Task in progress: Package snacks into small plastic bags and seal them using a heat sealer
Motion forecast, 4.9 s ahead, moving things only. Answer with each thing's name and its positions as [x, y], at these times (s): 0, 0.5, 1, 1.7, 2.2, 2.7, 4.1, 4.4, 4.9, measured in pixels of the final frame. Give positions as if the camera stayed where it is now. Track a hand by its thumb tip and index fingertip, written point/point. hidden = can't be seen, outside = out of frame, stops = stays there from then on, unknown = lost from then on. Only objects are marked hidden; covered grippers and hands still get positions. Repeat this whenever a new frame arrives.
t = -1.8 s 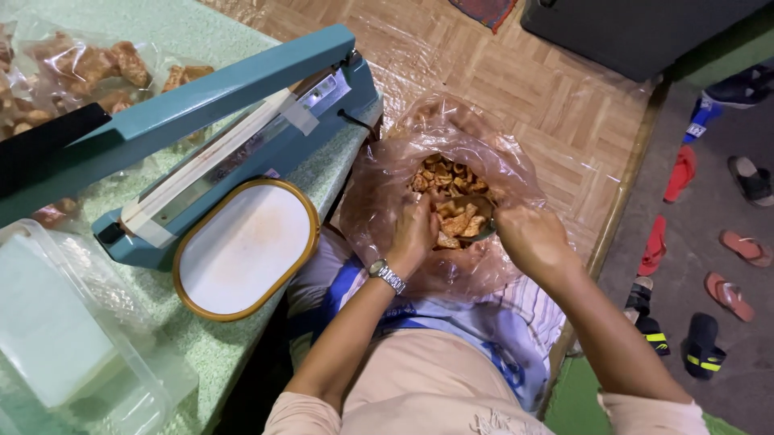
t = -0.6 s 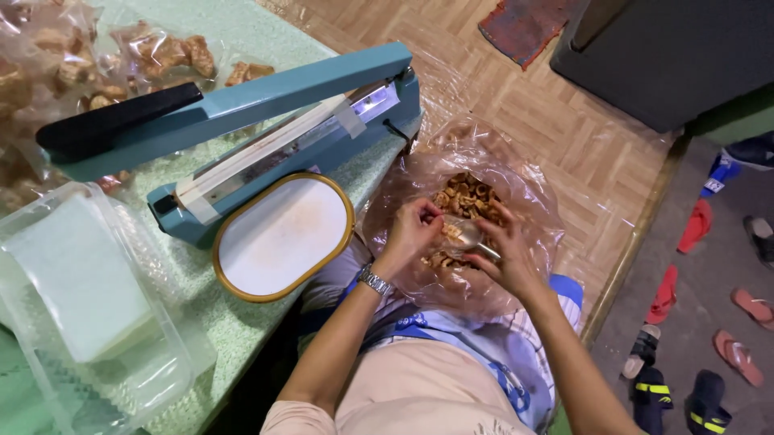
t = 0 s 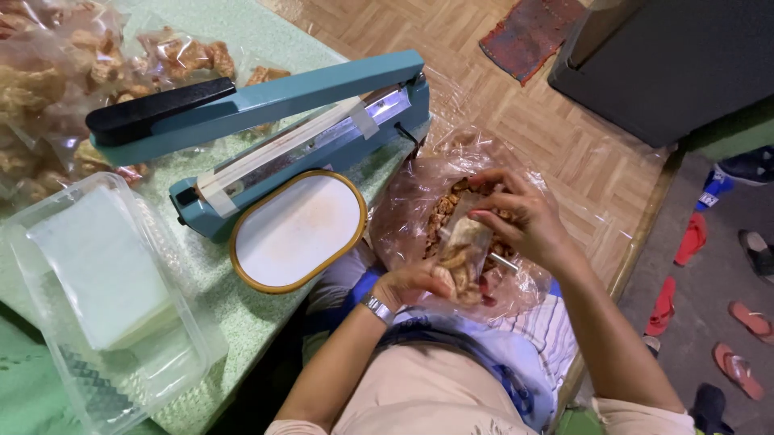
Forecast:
small clear snack bag: [461, 259] [460, 250] [452, 236] [433, 229] [333, 200] [271, 201] [272, 199] [261, 205] [257, 215]
left hand: [451, 286]/[469, 268] [452, 300]/[462, 229] [445, 256]/[428, 198] [436, 263]/[401, 200] [319, 234]/[316, 185] [207, 231]/[235, 176] [246, 227]/[226, 181] [220, 234]/[208, 186] [201, 211]/[198, 203]
right hand: [473, 214]/[472, 214] [495, 239]/[499, 236] [472, 238]/[471, 240] [475, 228]/[465, 231] [353, 250]/[368, 166] [282, 238]/[272, 199] [300, 195]/[266, 179] [299, 196]/[261, 182] [249, 195]/[243, 186]

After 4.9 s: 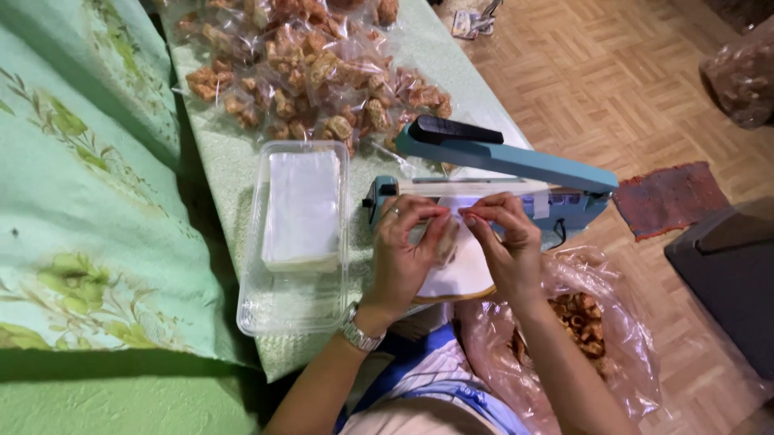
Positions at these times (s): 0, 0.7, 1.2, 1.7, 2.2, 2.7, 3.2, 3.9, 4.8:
small clear snack bag: [447, 237] [444, 253] [453, 232] [453, 234] [453, 245] [453, 245] [448, 238] stops
teal heat sealer with black handle: [496, 187] [496, 187] [496, 187] [496, 187] [492, 194] [498, 204] stops
left hand: [449, 219]/[447, 212] [421, 198]/[414, 189] [429, 178]/[424, 169] [430, 173]/[442, 175] [424, 165]/[429, 162] [421, 157]/[411, 159] [429, 137]/[412, 155] stops
right hand: [463, 221]/[462, 212] [465, 201]/[470, 208] [472, 185]/[474, 181] [482, 181]/[473, 173] [415, 120]/[420, 101] [419, 116]/[412, 113] [464, 250]/[466, 209] [458, 222]/[453, 197] [458, 230]/[455, 208]

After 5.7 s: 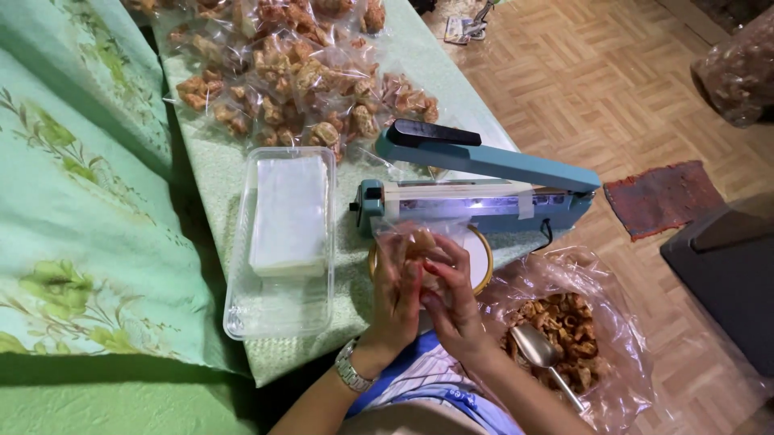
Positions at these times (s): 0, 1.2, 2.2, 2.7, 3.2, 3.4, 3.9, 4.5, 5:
metal scoop: [539, 353] [539, 353] [539, 353] [534, 349] [565, 339] [545, 339] [532, 351] [527, 353] [552, 354]
small clear snack bag: [420, 249] [425, 43] stops
small clear snack bag: hidden [297, 247] [355, 283] [546, 394] [520, 325] [517, 319] [522, 321] [526, 316] [551, 320]
left hand: [417, 262]/[415, 227] [291, 261]/[288, 261] [353, 300]/[355, 280] [532, 398]/[538, 392] [502, 317]/[508, 314] [506, 312]/[512, 309] [512, 310]/[520, 306] [514, 309]/[521, 305] [543, 311]/[550, 309]
right hand: [417, 291]/[423, 266] [320, 260]/[318, 247] [487, 286]/[503, 269] [555, 381]/[557, 366] [580, 353]/[580, 347] [559, 358]/[567, 345] [553, 363]/[548, 354] [534, 364]/[532, 354] [569, 382]/[566, 366]

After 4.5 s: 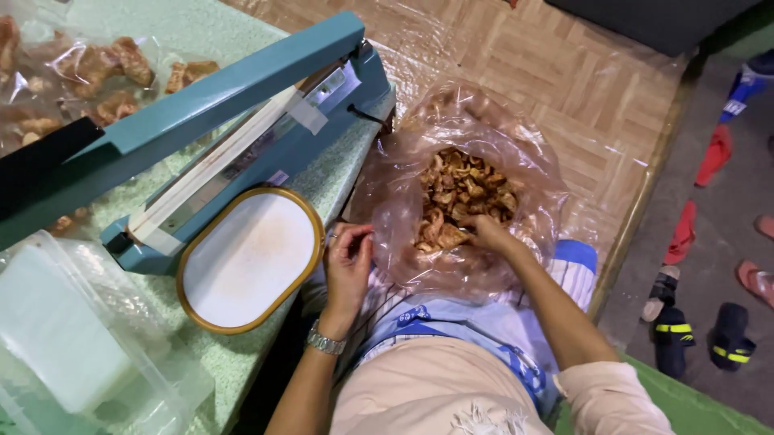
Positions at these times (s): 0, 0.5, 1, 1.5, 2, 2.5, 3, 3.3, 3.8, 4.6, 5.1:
metal scoop: [457, 232] [472, 223] [484, 224] [497, 218] [493, 221] [492, 220] [489, 220] [522, 210] [465, 244] stops
small clear snack bag: [387, 239] [403, 234] [436, 209] [461, 216] [462, 219] [460, 219] [452, 215] [440, 207] [447, 208] [455, 223] [474, 231]
left hand: [372, 240]/[376, 232] [391, 229]/[394, 223] [430, 218]/[432, 212] [447, 211]/[449, 207] [449, 213]/[450, 211] [448, 217]/[447, 214] [441, 215]/[440, 210] [422, 209]/[425, 199] [431, 210]/[432, 203] [451, 223]/[453, 219] [452, 275]/[441, 195]
right hand: [466, 238]/[461, 229] [496, 239]/[489, 225] [506, 257]/[502, 244] [531, 253]/[528, 242] [522, 249]/[526, 243] [524, 247]/[532, 243] [532, 224]/[532, 228] [549, 228]/[549, 226] [460, 220]/[478, 196] [460, 229]/[461, 222] [509, 231]/[508, 227]

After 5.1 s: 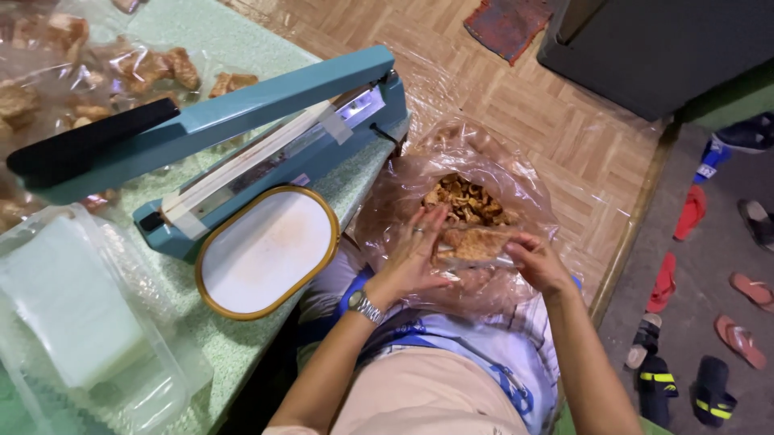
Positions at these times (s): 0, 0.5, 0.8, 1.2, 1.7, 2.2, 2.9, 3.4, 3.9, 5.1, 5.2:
small clear snack bag: [473, 245] [466, 248] [460, 242] [441, 244] [310, 227] [210, 236] [193, 239] [171, 258] [210, 243] [231, 272] [230, 293]
left hand: [450, 285]/[445, 207] [444, 257]/[461, 214] [443, 258]/[448, 214] [420, 248]/[442, 217] [270, 317]/[271, 209] [173, 276]/[183, 216] [200, 262]/[171, 209] [130, 303]/[136, 207] [188, 230]/[175, 215] [184, 263]/[187, 278] [181, 301]/[170, 324]
right hand: [505, 248]/[504, 244] [479, 267]/[475, 255] [478, 256]/[469, 253] [438, 305]/[455, 217] [332, 268]/[365, 176] [250, 248]/[218, 179] [179, 301]/[171, 215] [203, 263]/[178, 187] [221, 211]/[205, 181] [275, 223]/[274, 222] [301, 241]/[301, 241]

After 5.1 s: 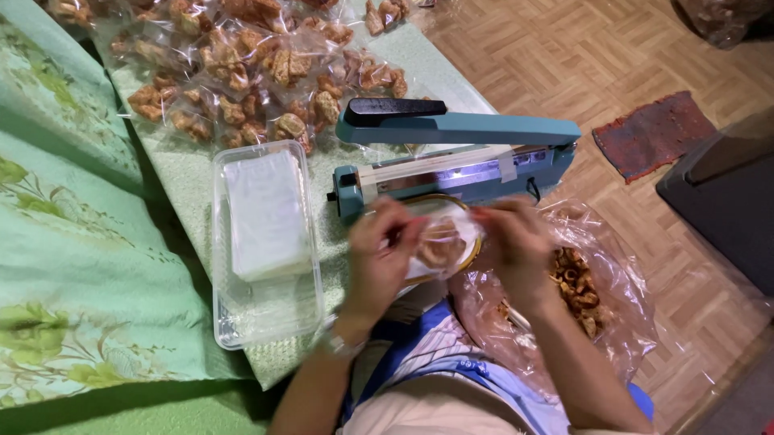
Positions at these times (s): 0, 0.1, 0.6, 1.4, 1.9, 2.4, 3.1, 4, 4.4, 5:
small clear snack bag: [440, 243] [440, 258] [420, 233] [425, 216] [425, 205] [424, 208] [420, 211] stops
left hand: [435, 221]/[426, 232] [432, 247]/[413, 260] [385, 193]/[385, 194] [391, 170]/[380, 172] [389, 160]/[376, 162] [386, 167]/[409, 162] [364, 168]/[375, 168] [375, 117]/[369, 119] [382, 115]/[373, 125] [383, 118]/[374, 126]
right hand: [470, 220]/[471, 219] [494, 242]/[493, 242] [442, 187]/[449, 190] [434, 171]/[442, 172] [450, 187]/[452, 167] [449, 178]/[449, 169] [359, 104]/[369, 66] [437, 175]/[436, 178] [422, 196]/[425, 200] [423, 194]/[431, 200]

